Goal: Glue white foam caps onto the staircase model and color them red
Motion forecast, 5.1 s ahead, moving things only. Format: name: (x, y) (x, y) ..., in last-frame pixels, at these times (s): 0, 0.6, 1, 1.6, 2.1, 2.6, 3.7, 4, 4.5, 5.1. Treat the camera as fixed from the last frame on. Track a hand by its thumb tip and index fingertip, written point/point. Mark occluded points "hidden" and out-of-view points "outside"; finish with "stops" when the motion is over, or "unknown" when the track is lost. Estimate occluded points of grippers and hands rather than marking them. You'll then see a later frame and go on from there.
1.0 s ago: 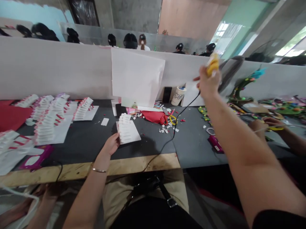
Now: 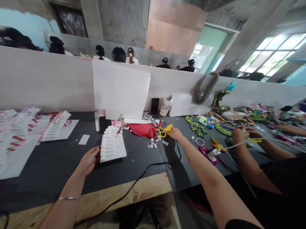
white foam staircase model: (112, 144) (113, 147) (114, 148) (109, 149) (109, 147) (106, 148) (107, 152) (107, 151) (107, 156) (113, 149)
red pen: (161, 123) (162, 118) (163, 114) (123, 151) (132, 152) (127, 148) (132, 154) (125, 159) (125, 161) (128, 160)
left hand: (103, 151)/(102, 148) (103, 149)/(105, 146) (106, 150)/(105, 147) (103, 155)/(105, 146) (110, 156)/(111, 155) (117, 155)/(118, 157) (97, 151)/(101, 150) (96, 150)/(97, 157) (101, 153)/(101, 155) (105, 153)/(109, 153)
right hand: (167, 132)/(169, 129) (158, 123)/(161, 122) (159, 111)/(159, 112) (122, 153)/(122, 154) (130, 152)/(131, 156) (129, 146)/(128, 147) (131, 144)/(132, 151) (123, 146)/(125, 155) (125, 149)/(126, 156) (128, 149)/(130, 146)

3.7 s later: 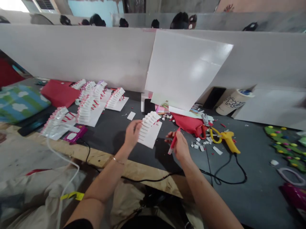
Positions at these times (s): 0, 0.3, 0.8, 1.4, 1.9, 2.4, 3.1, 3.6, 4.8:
white foam staircase model: (149, 129) (148, 128) (147, 133) (154, 128) (160, 124) (162, 124) stops
red pen: (174, 141) (165, 142) (164, 144) (172, 146) (173, 149) (169, 150) stops
left hand: (141, 125)/(143, 125) (138, 124)/(138, 130) (142, 128)/(142, 130) (145, 129)/(149, 130) (153, 126)/(157, 127) (154, 127)/(159, 126) stops
right hand: (175, 130)/(172, 137) (164, 129)/(162, 138) (165, 133)/(163, 139) (172, 135)/(172, 132) (166, 147)/(160, 147) (160, 147)/(160, 147) stops

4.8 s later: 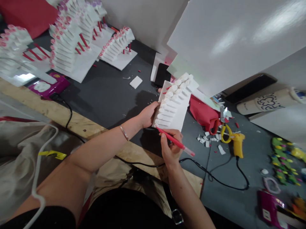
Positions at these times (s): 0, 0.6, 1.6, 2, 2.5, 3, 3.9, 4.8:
white foam staircase model: (174, 102) (178, 104) (184, 106) stops
red pen: (175, 141) (179, 141) (182, 139) stops
left hand: (162, 105)/(168, 106) (166, 106)/(173, 106) (173, 105)/(179, 107) (171, 105)/(177, 106) (172, 105)/(178, 107) (171, 104)/(177, 106) stops
right hand: (163, 134)/(162, 134) (167, 134)/(165, 134) (171, 131)/(169, 130) stops

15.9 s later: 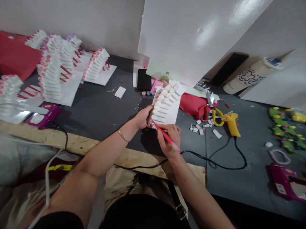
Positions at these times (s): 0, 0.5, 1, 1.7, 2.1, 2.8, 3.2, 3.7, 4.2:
red pen: (167, 137) (168, 139) (167, 138) (167, 137) (164, 137) (166, 138) (166, 138) (173, 132) (168, 130)
right hand: (159, 130)/(156, 128) (159, 131)/(156, 129) (158, 131)/(155, 129) (159, 130)/(156, 128) (156, 130)/(153, 127) (157, 132)/(155, 128) (158, 132)/(155, 129) (166, 127)/(165, 124) (160, 126)/(159, 126)

